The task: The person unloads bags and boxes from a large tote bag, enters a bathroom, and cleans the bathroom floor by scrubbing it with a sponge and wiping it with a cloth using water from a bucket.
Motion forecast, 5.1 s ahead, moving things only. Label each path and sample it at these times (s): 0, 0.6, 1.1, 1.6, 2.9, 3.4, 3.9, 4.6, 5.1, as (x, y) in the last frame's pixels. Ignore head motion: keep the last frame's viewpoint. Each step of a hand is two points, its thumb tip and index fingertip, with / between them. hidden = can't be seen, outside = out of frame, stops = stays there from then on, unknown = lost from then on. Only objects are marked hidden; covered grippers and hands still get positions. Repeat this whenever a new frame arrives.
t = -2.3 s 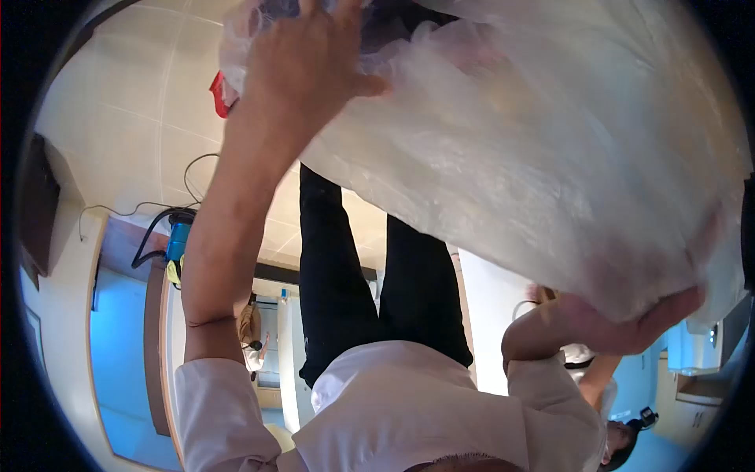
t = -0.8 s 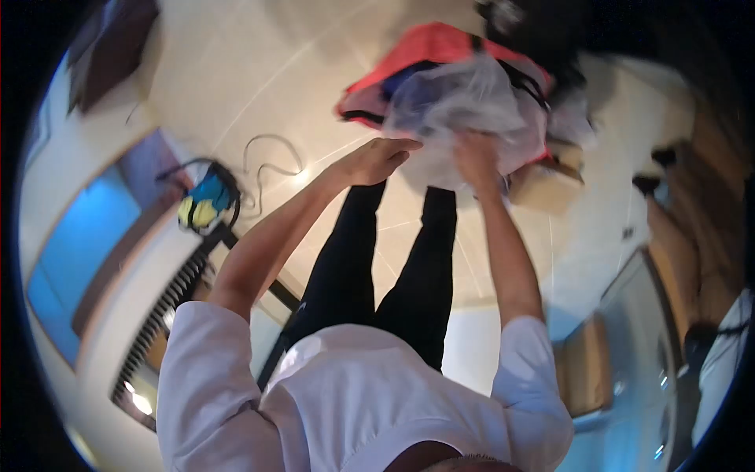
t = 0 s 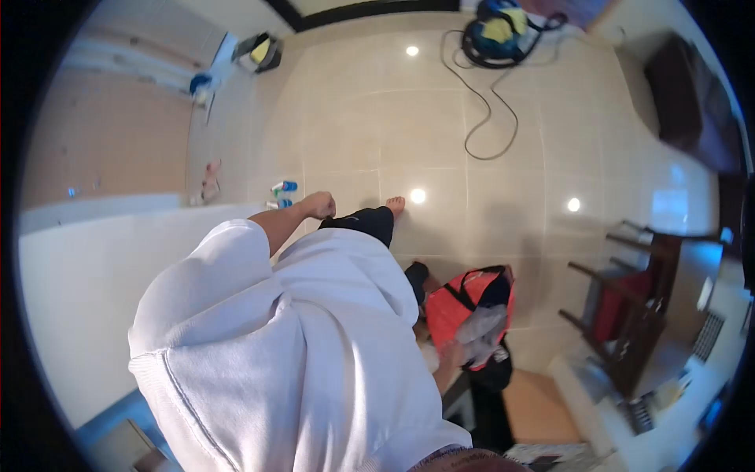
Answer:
left hand: (328, 208)/(331, 210) (284, 174)/(289, 178) (254, 164)/(263, 167) (232, 162)/(243, 165) (160, 114)/(164, 116) (160, 49)/(164, 51) (171, 62)/(173, 64) outside outside
right hand: (456, 337)/(452, 334) (472, 219)/(469, 220) (346, 3)/(347, 7) (339, 74)/(340, 77) (210, 38)/(211, 43) (199, 25)/(203, 27) (205, 4)/(207, 6) outside outside

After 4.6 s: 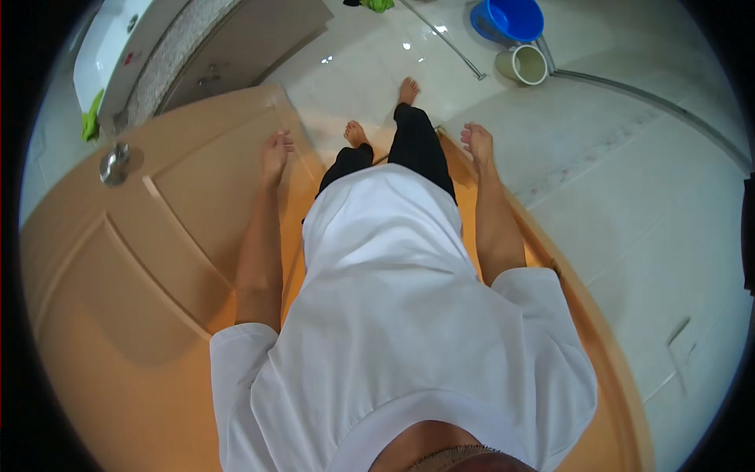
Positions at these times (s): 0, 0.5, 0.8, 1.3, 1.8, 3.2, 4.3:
tan paneled bathroom door: (147, 265) (147, 265) (156, 298) (181, 296) (186, 246) (253, 190) (243, 228)
left hand: (280, 129)/(287, 127) (273, 96)/(257, 87) (191, 115)/(169, 107) (159, 116)/(153, 121) (183, 92)/(167, 99) (257, 81)/(244, 76) (277, 99)/(270, 89)
right hand: (469, 119)/(462, 122) (491, 73)/(482, 71) (529, 36)/(521, 35) (519, 49)/(514, 55) (522, 21)/(517, 28) (443, 64)/(451, 63) (378, 6)/(378, 7)

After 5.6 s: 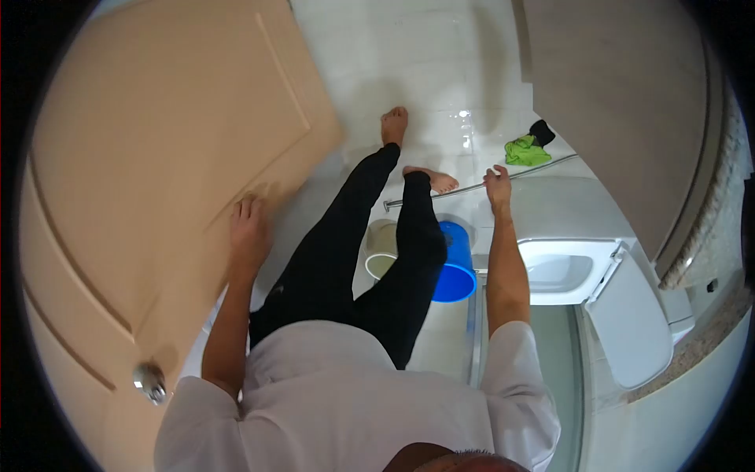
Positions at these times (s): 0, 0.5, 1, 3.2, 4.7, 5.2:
tan paneled bathroom door: (159, 201) (187, 178) (202, 160) (282, 172) stops
black sponge: (541, 132) (541, 132) (537, 128) hidden (482, 99) (446, 39)
left hand: (264, 216)/(262, 197) (262, 186)/(261, 171) (258, 171)/(255, 163) outside (402, 2)/outside (386, 9)/outside
right hand: (488, 165)/(488, 163) (532, 130)/(549, 127) (523, 122)/(544, 116) outside (468, 93)/(468, 81) (439, 51)/(436, 42)

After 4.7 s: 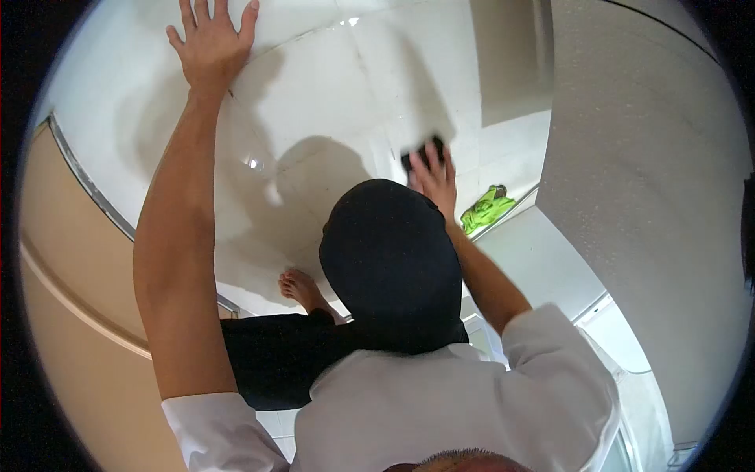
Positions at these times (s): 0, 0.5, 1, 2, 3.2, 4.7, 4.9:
black sponge: (422, 155) (344, 76) hidden hidden hidden (450, 225) (444, 241)
left hand: (248, 5)/outside (213, 34)/(198, 5) (213, 145)/(194, 120) (229, 247)/(203, 253) (226, 275)/(205, 277) (219, 141)/(204, 113) (218, 142)/(201, 112)
right hand: (409, 161)/(405, 140) (350, 100)/(338, 80) (276, 45)/(272, 30) (193, 107)/(179, 94) (157, 212)/(142, 208) (440, 227)/(451, 214) (463, 237)/(478, 232)

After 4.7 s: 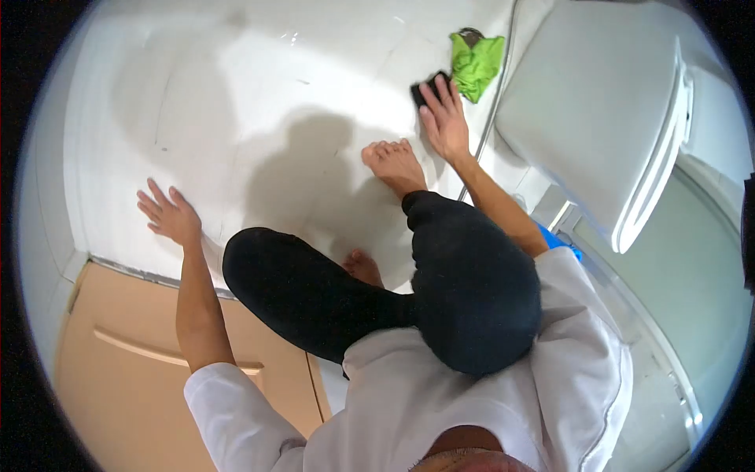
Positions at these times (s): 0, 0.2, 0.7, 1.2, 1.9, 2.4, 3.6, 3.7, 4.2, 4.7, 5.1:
black sponge: (431, 91) (440, 113) (440, 113) (407, 88) outside outside (372, 20) (382, 9) (371, 77) outside outside
green cloth: (475, 64) (475, 64) (460, 63) (298, 49) (230, 63) (227, 54) (232, 59) (230, 63) (212, 40) (329, 22) outside
left hand: (172, 182)/(149, 175) (171, 183)/(149, 176) (346, 55)/(342, 42) (301, 33)/(281, 18) (189, 56)/(177, 39) (186, 52)/(175, 35) (190, 49)/(179, 31) (191, 50)/(180, 32) (199, 37)/(186, 25) (354, 14)/outside outside
right hand: (425, 102)/(426, 80) (466, 96)/(479, 80) (468, 59)/(462, 51) (406, 92)/(406, 65) outside outside (379, 43)/(379, 5) (385, 33)/outside (371, 95)/(355, 74) outside outside

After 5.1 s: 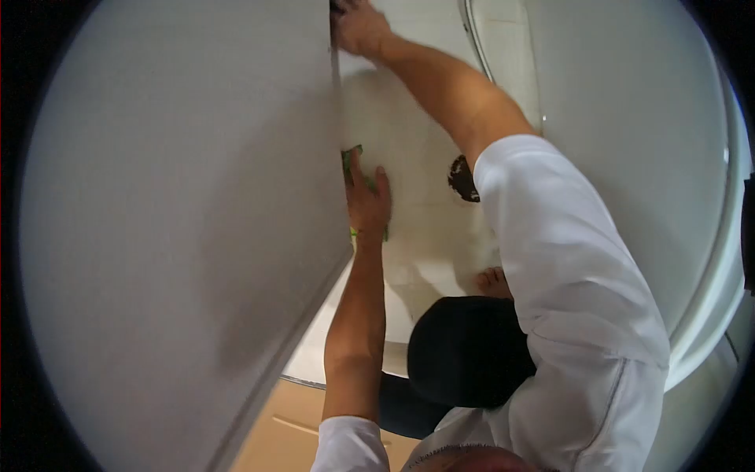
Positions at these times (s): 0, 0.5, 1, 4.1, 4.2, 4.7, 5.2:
black sponge: (336, 14) hidden hidden hidden outside outside (525, 31)
green cloth: (356, 177) (380, 160) (370, 165) hidden (373, 153) (374, 154) (377, 163)
left hand: (383, 165)/(356, 146) (393, 147)/(367, 128) (394, 155)/(365, 134) unknown
right hand: (339, 27)/(335, 15) outside outside unknown

